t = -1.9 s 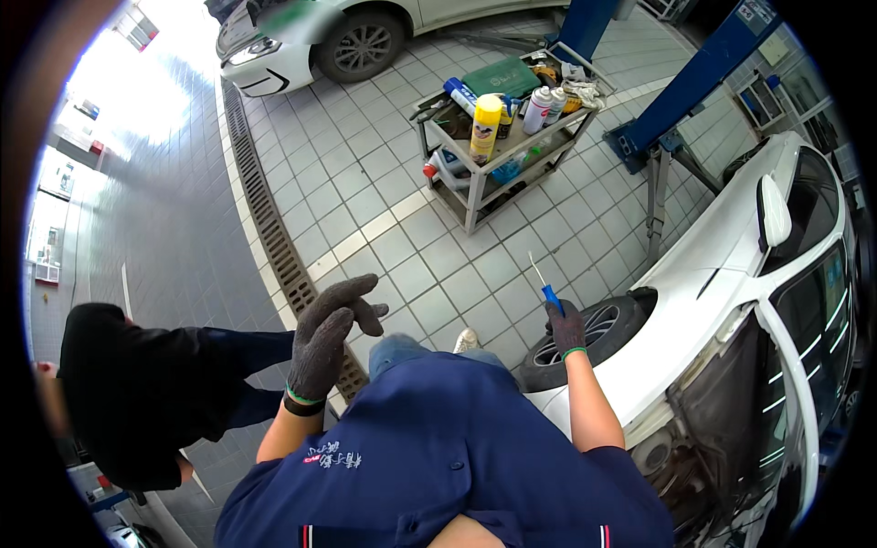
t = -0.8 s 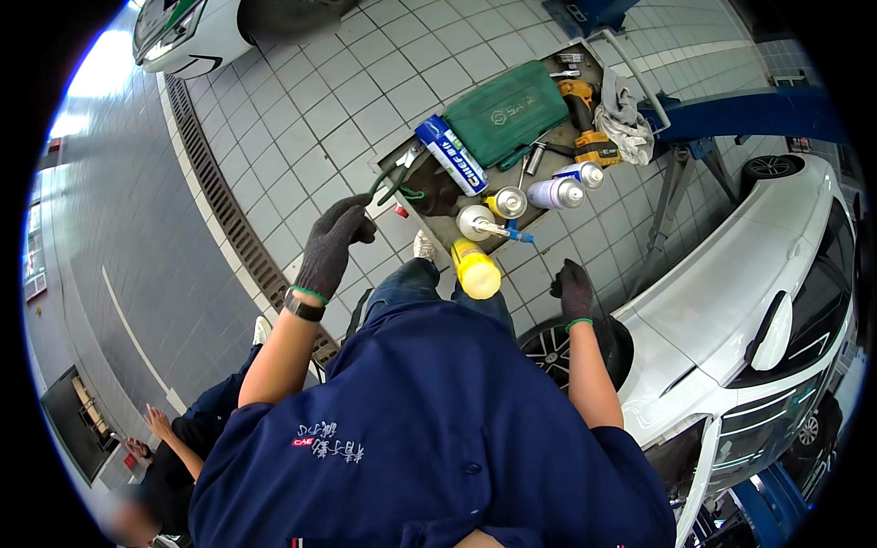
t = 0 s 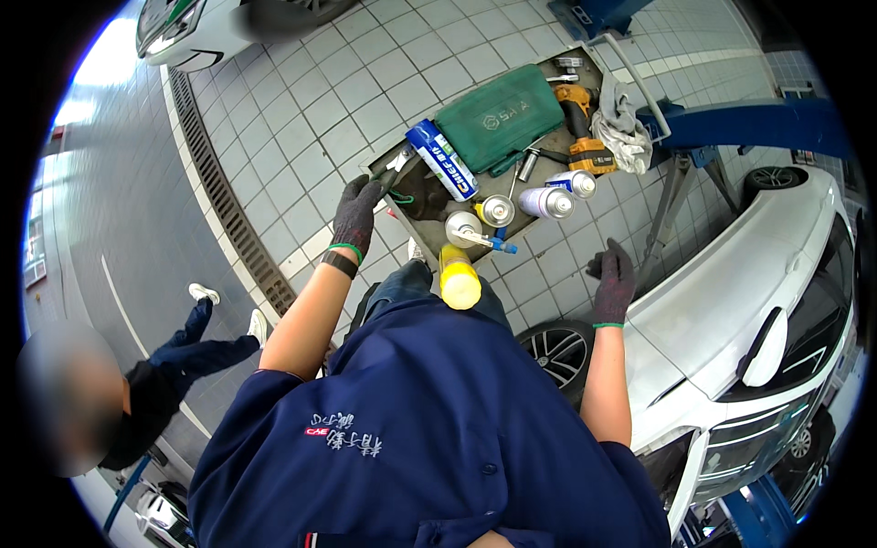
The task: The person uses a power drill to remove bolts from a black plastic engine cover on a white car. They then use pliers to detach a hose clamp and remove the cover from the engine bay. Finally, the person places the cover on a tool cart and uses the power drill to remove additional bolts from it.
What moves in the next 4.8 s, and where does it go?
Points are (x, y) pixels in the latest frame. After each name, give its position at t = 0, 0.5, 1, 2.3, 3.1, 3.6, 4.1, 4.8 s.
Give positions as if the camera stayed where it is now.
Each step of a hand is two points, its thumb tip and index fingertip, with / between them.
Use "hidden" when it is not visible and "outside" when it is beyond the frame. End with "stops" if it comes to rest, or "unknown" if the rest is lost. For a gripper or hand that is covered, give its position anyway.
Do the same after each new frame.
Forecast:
green socket set case: (499, 118) (495, 124) (500, 125) (518, 129) stops
yellow cordless drill: (581, 126) (581, 126) (581, 126) (581, 126) (606, 122) (667, 126) (667, 111) (680, 131)
metal driver bit: hidden hidden hidden hidden hidden (609, 83) (596, 78) (627, 155)
left hand: (371, 182)/(368, 178) (357, 235)/(360, 224) (369, 337)/(364, 319) (532, 217)/(512, 193) (569, 200)/(555, 170) (589, 141)/(579, 124) (609, 122)/(596, 112) (636, 152)/(624, 149)
right hand: (610, 250)/(609, 239) (482, 97)/(484, 74) (487, 122)/(494, 105) (590, 79)/(589, 76) (597, 117)/(594, 121) (663, 117)/(647, 112) (669, 114)/(642, 105) (683, 159)/(659, 136)

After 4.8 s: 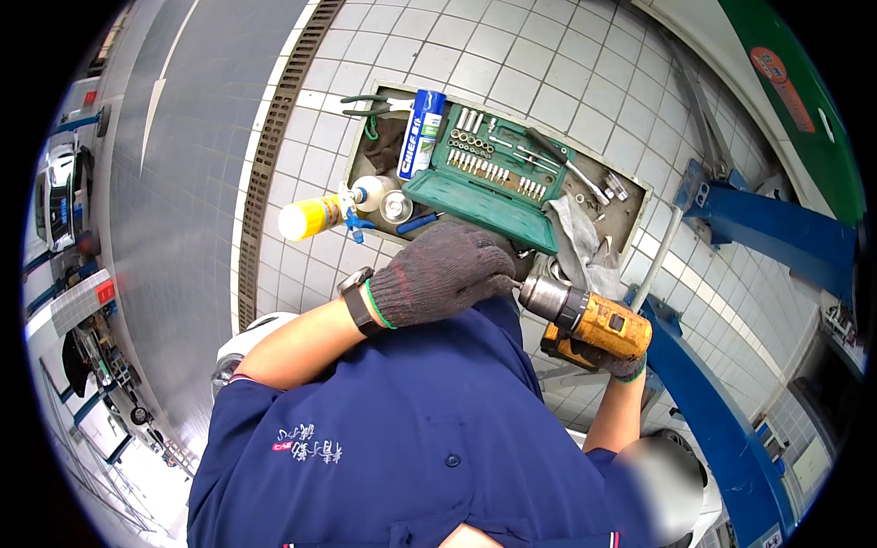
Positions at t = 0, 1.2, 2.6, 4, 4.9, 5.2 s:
yellow cordless drill: (592, 329) (162, 294) (126, 363) (186, 454) (206, 502) (207, 502)
metal driver bit: (514, 284) hidden (142, 381) (205, 460) (227, 505) (228, 501)
black plastic engine cover (air filter housing): hidden (212, 485) (246, 466) (247, 495) (232, 498) (237, 498)
left hand: (507, 287)/(504, 273) (195, 408)/(197, 402) (248, 470)/(264, 461) (249, 506)/(256, 504) (223, 496)/(220, 500) (223, 495)/(223, 499)
right hand: (569, 350)/(576, 309) (168, 308)/(169, 296) (130, 370)/(135, 369) (189, 453)/(194, 452) (208, 498)/(213, 502) (207, 499)/(214, 502)

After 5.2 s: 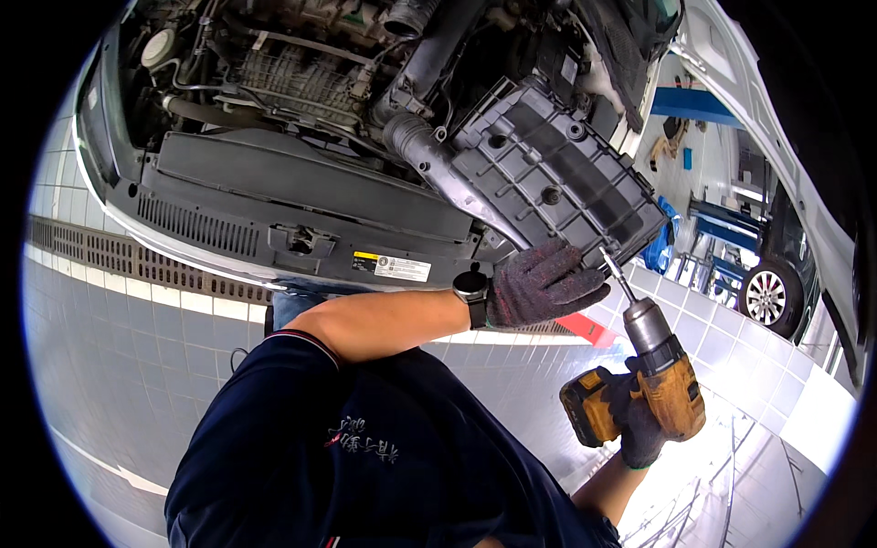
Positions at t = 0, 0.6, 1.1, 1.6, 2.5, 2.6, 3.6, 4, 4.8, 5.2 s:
yellow cordless drill: (647, 396) (670, 279) (652, 204) (687, 374) (105, 406) (90, 406) hidden hidden hidden hidden
metal driver bit: (615, 271) (574, 219) (588, 221) (603, 223) hidden hidden hidden hidden hidden hidden
black plastic engine cover (air filter housing): (555, 171) (555, 193) (547, 175) (551, 102) (547, 115) stops
left hand: (586, 289)/(605, 284) (583, 302)/(595, 294) (586, 281)/(597, 273) (582, 199)/(596, 167) (104, 429)/(99, 421) (92, 427)/(88, 421) unknown
right hand: (630, 394)/(642, 361) (652, 313)/(656, 278) (636, 224)/(649, 213) (658, 375)/(671, 350) (130, 429)/(105, 408) (113, 426)/(90, 406) unknown

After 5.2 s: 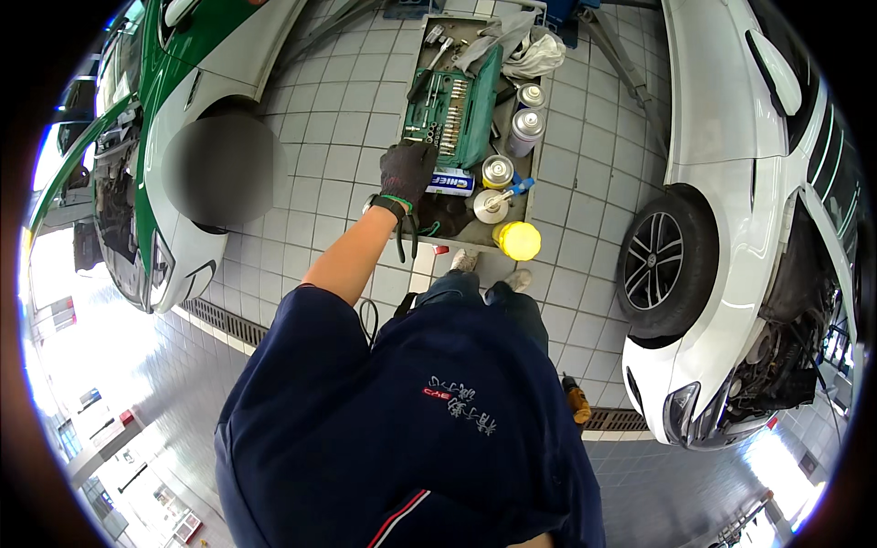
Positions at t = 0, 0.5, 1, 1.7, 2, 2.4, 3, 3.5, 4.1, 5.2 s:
yellow cordless drill: (575, 401) (579, 400) (440, 269) (442, 228) (446, 233) (449, 233) (447, 212) (457, 212) (453, 261) (453, 261)
left hand: (434, 148)/(430, 151) (476, 294)/(473, 281) (431, 287)/(427, 259) (422, 243)/(417, 233) (430, 237)/(423, 218) (469, 227)/(464, 204) (455, 215)/(441, 204) (478, 206)/(447, 196) (451, 256)/(424, 236) (730, 464)/(741, 459)
right hand: (570, 389)/(573, 383) (570, 403)/(579, 398) (439, 286)/(448, 264) (443, 215)/(451, 223) (463, 281)/(465, 266) (553, 438)/(550, 440) (529, 450)/(525, 451) (538, 447)/(533, 446) (533, 481)/(525, 481) (732, 465)/(734, 459)

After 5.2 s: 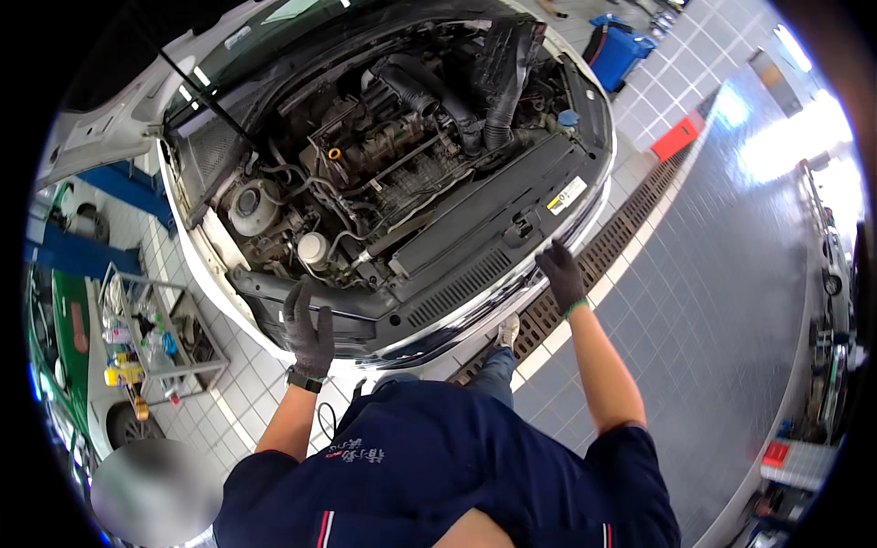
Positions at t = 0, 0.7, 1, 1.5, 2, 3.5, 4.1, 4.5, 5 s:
black plastic engine cover (air filter housing): (504, 68) (507, 56) (464, 73) (433, 147) (430, 157) (426, 168) (426, 173) (428, 167) (434, 155)
left hand: (324, 311)/(309, 286) (400, 370)/(379, 356) (398, 201)/(380, 187) (398, 176)/(392, 178) (413, 211)/(404, 201) (385, 243)/(370, 250) (394, 239)/(382, 241) (378, 209)/(379, 231) (372, 218)/(367, 242)
right hand: (537, 254)/(550, 239) (493, 88)/(527, 89) (478, 119)/(503, 98) (493, 167)/(489, 133) (494, 161)/(474, 151) (508, 161)/(478, 159) (502, 165)/(478, 161) (497, 160)/(479, 150) (532, 142)/(527, 132)

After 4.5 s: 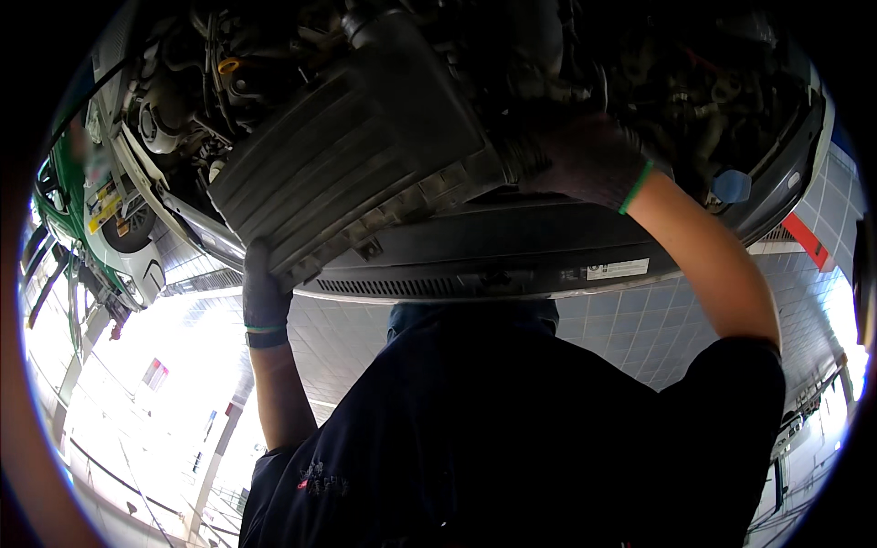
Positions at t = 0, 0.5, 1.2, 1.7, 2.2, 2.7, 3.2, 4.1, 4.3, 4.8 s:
black plastic engine cover (air filter housing): (359, 158) (365, 152) (365, 153) (365, 153) (356, 155) (345, 161) (357, 135) (357, 135) (357, 135) hidden
left hand: (254, 238)/(278, 223) (251, 239)/(266, 223) (280, 239)/(256, 216) (262, 229)/(272, 205) (250, 229)/(271, 205) (260, 245)/(284, 213) (313, 342)/(320, 322) (225, 354)/(230, 346) (188, 351)/(191, 342) (119, 261)/(125, 257)
right hand: (532, 170)/(512, 126) (624, 190)/(630, 174) (611, 189)/(614, 179) (610, 189)/(617, 180) (613, 190)/(619, 185) (514, 202)/(516, 163) (558, 182)/(566, 154) (242, 295)/(242, 288) (194, 292)/(193, 286) (162, 242)/(166, 234)

